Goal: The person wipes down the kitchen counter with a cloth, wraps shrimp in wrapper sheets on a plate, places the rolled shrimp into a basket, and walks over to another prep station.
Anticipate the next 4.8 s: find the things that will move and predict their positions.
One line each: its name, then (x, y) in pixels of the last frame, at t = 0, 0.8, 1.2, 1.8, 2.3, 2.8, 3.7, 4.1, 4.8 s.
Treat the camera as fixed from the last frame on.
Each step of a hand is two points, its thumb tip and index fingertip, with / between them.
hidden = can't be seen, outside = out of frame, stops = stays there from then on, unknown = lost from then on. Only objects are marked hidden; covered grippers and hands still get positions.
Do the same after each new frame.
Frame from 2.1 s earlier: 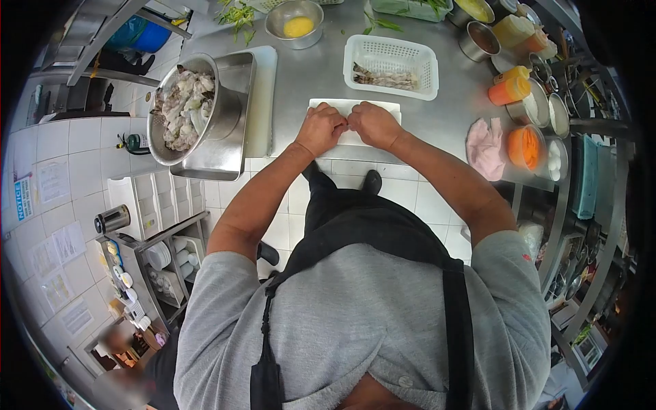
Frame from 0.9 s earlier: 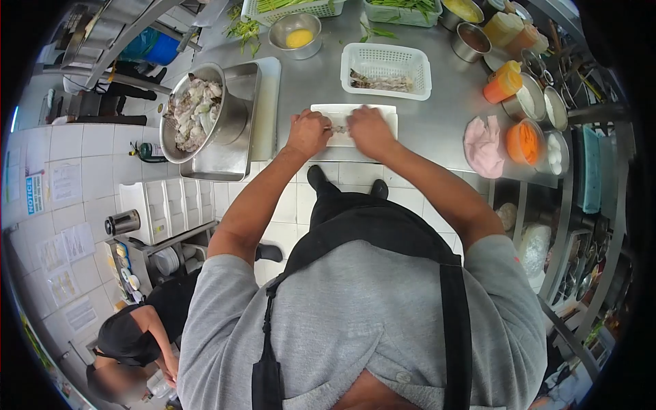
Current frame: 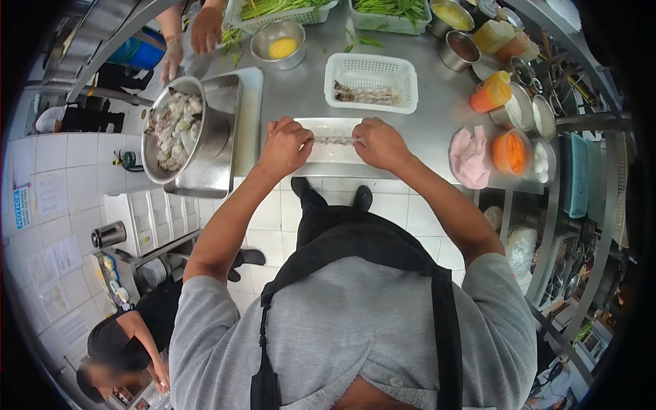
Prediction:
raw peeled shrimp: (333, 140) (368, 91) (349, 91) (368, 90) (367, 85) stops
raw peeled shrimp: hidden hidden hidden hidden hidden (156, 121) (324, 122) (340, 138) (347, 134)
left hand: (309, 143)/(310, 139) (343, 87)/(352, 84) (328, 74)/(340, 65) (342, 87)/(342, 82) (270, 85)/(263, 67) (162, 129)/(156, 131) (316, 132)/(324, 132) (337, 142)/(334, 131) (346, 141)/(344, 141)
right hand: (361, 144)/(360, 139) (391, 87)/(385, 87) (369, 86)/(359, 80) (396, 87)/(390, 82) (354, 115)/(365, 81) (340, 115)/(337, 87) (324, 130)/(320, 116) (351, 141)/(346, 131) (357, 142)/(355, 142)

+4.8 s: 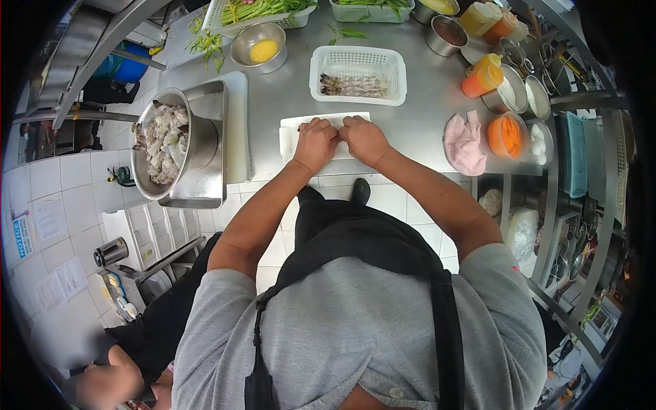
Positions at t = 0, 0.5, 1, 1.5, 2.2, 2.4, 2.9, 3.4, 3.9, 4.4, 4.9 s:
raw peeled shrimp: (337, 131) (336, 133) (323, 135) (312, 138) (328, 137) (330, 135) (322, 137) (323, 138) (357, 74) stops
left hand: (337, 138)/(335, 138) (330, 140)/(329, 136) (319, 142)/(318, 140) (306, 143)/(308, 141) (318, 143)/(318, 134) (330, 143)/(330, 136) (303, 144)/(302, 142) (300, 146)/(302, 142) (331, 71)/(333, 72) (330, 72)/(335, 71) (194, 91)/(189, 81)
right hand: (348, 138)/(346, 139) (347, 139)/(344, 135) (331, 140)/(330, 140) (315, 143)/(317, 142) (338, 143)/(336, 135) (338, 142)/(336, 136) (346, 136)/(347, 134) (350, 136)/(348, 132) (378, 70)/(373, 68) (380, 74)/(379, 74) (367, 75)/(358, 64)

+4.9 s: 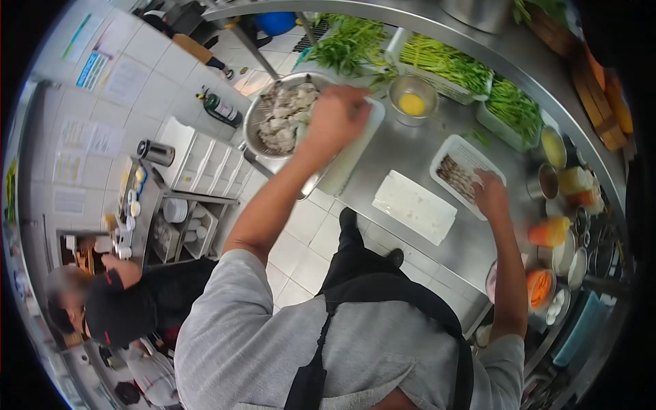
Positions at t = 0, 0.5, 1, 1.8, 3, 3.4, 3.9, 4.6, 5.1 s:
raw peeled shrimp: hidden hidden (319, 109) (419, 214) (426, 211) (426, 214) (410, 206) (406, 202) (400, 198)
left hand: (366, 107)/(367, 95) (312, 119)/(317, 104) (322, 115)/(316, 102) (403, 191)/(406, 171) (420, 213)/(421, 213) (417, 213)/(420, 208) (403, 205)/(406, 206) (398, 203)/(400, 202) (392, 199)/(396, 197)
right hand: (478, 184)/(476, 171) (443, 187)/(442, 175) (439, 200)/(439, 189) (439, 179)/(404, 195) (428, 218)/(427, 217) (428, 222)/(429, 215) (410, 210)/(412, 209) (405, 207)/(408, 207) (398, 203)/(402, 202)

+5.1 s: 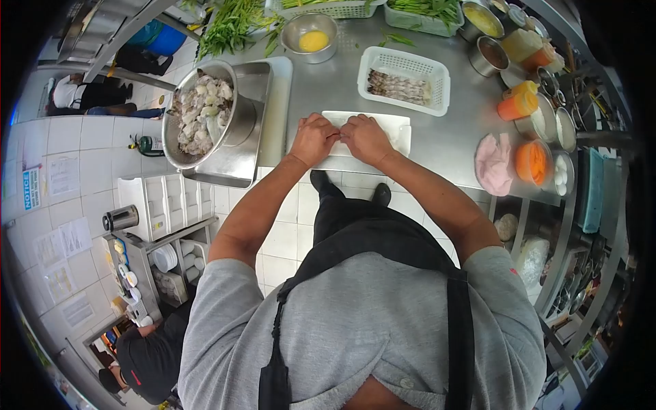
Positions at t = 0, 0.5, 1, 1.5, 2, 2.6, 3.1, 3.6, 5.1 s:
white plastic basket: (404, 81) (404, 81) (404, 81) (404, 81) (404, 81) (404, 81) (406, 78) (406, 72) (386, 78)
raw peeled shrimp: (339, 133) (342, 136) (358, 136) (350, 136) (369, 116) (394, 84) (390, 91) stops
left hand: (335, 138)/(337, 134) (337, 139)/(336, 132) (356, 142)/(357, 131) (336, 140)/(337, 134) (353, 105)/(354, 102) (381, 71)/(385, 70) (386, 54)/(382, 51) (399, 114)/(391, 116) (319, 112)/(314, 99)
right hand: (342, 139)/(346, 136) (355, 139)/(354, 131) (378, 141)/(377, 134) (367, 140)/(368, 138) (401, 118)/(397, 113) (422, 80)/(420, 79) (443, 67)/(442, 58) (443, 97)/(455, 102) (344, 81)/(323, 102)

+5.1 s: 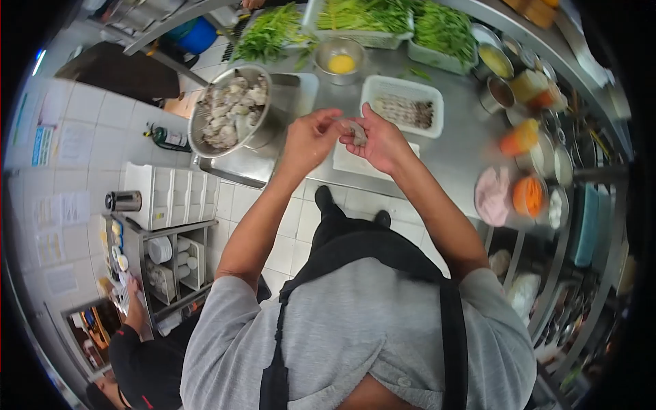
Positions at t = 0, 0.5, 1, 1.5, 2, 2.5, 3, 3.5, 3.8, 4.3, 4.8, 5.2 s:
raw peeled shrimp: (355, 130) (373, 151) (380, 154) (380, 154) (370, 152) (368, 153) (361, 154) (359, 153) (353, 153) (359, 154) (382, 155) (379, 154)
left hand: (343, 126)/(340, 114) (364, 155)/(362, 150) (376, 159)/(378, 153) (374, 159)/(375, 152) (368, 156)/(369, 154) (363, 157)/(363, 154) (355, 158)/(357, 153) (353, 156)/(356, 153) (350, 155)/(352, 153) (352, 159)/(353, 154) (381, 161)/(382, 153) (384, 159)/(383, 155)
right hand: (368, 102)/(346, 119) (372, 160)/(371, 153) (386, 157)/(385, 154) (388, 160)/(386, 157) (377, 156)/(376, 156) (371, 157)/(371, 152) (363, 160)/(364, 154) (361, 157)/(364, 155) (354, 157)/(359, 155) (364, 160)/(365, 157) (391, 160)/(390, 155) (390, 156)/(391, 157)

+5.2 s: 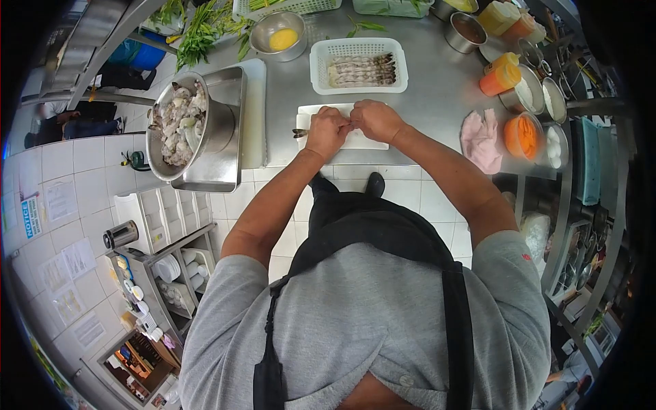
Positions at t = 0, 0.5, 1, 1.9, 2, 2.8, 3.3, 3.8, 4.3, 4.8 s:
raw peeled shrimp: (343, 124) (324, 130) (330, 130) (355, 81) stops
raw peeled shrimp: hidden hidden hidden hidden hidden hidden (179, 130) (245, 106) (333, 122) (345, 123)
left hand: (350, 128)/(348, 123) (311, 135)/(312, 130) (310, 134)/(309, 133) (330, 87)/(333, 87) (324, 84)/(327, 83) (163, 132)/(163, 125) (190, 138)/(179, 129) (238, 89)/(241, 70) (325, 132)/(325, 121) (344, 128)/(343, 122)
right hand: (356, 123)/(358, 124) (337, 132)/(339, 129) (351, 128)/(351, 124) (383, 80)/(376, 82) (382, 76)/(375, 77) (376, 71)/(368, 71) (352, 79)/(346, 71) (299, 105)/(290, 80) (347, 131)/(341, 115) (353, 130)/(350, 124)

